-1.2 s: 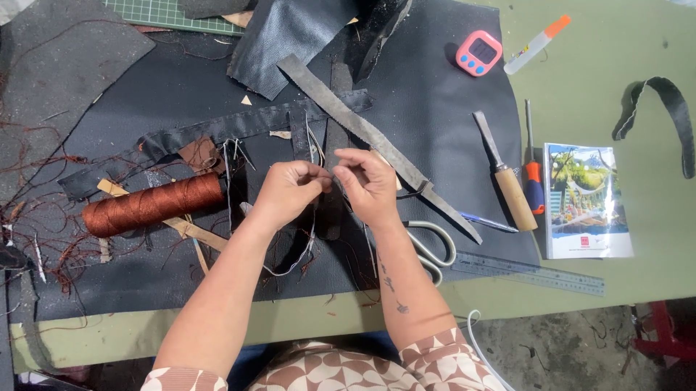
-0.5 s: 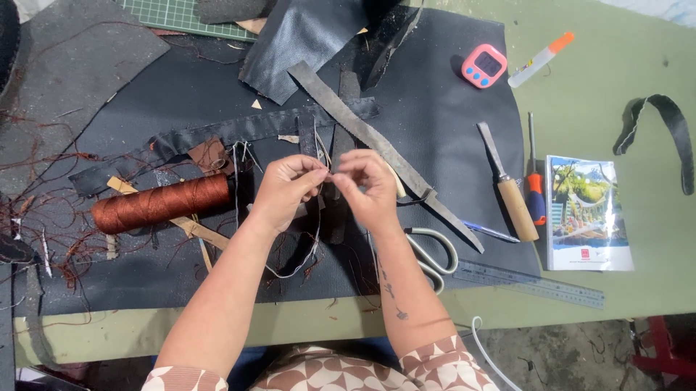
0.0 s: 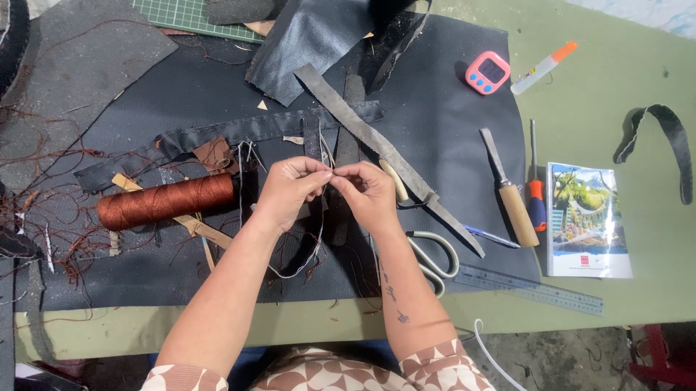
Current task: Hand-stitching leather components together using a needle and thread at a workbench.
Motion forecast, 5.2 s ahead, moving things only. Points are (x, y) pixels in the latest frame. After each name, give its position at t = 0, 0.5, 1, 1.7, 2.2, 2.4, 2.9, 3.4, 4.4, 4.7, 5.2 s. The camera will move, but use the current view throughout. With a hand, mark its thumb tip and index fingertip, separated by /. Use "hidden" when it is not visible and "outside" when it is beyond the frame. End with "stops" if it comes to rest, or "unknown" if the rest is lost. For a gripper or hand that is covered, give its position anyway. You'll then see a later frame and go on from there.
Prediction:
left hand: (330, 175)/(328, 173) (330, 173)/(328, 172) (328, 169)/(324, 168) (330, 187)/(326, 179) (322, 172)/(322, 174) (320, 169)/(323, 173) (320, 166)/(323, 171) (323, 169)/(326, 173) (329, 174)/(329, 180) (327, 172)/(329, 178) (313, 158)/(313, 164)
right hand: (331, 177)/(336, 172) (340, 171)/(341, 171) (334, 177)/(334, 180) (319, 201)/(324, 171) (322, 199)/(326, 178) (324, 194)/(324, 176) (321, 199)/(325, 172) (344, 169)/(330, 175) (334, 179)/(330, 179) (336, 174)/(334, 181) (340, 175)/(337, 184)

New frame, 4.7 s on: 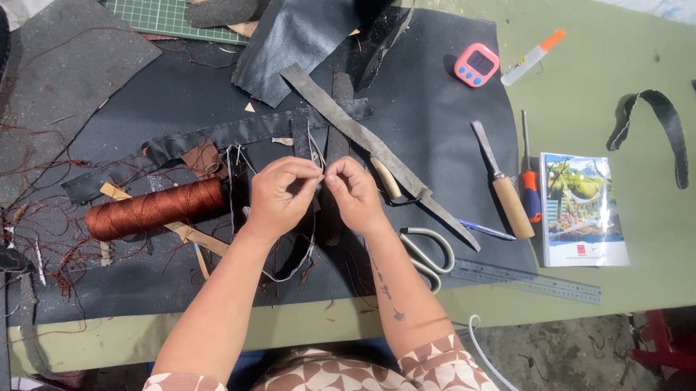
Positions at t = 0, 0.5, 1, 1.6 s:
left hand: (318, 172)/(320, 178) (303, 159)/(303, 164) (300, 161)/(297, 161) (315, 169)/(306, 170)

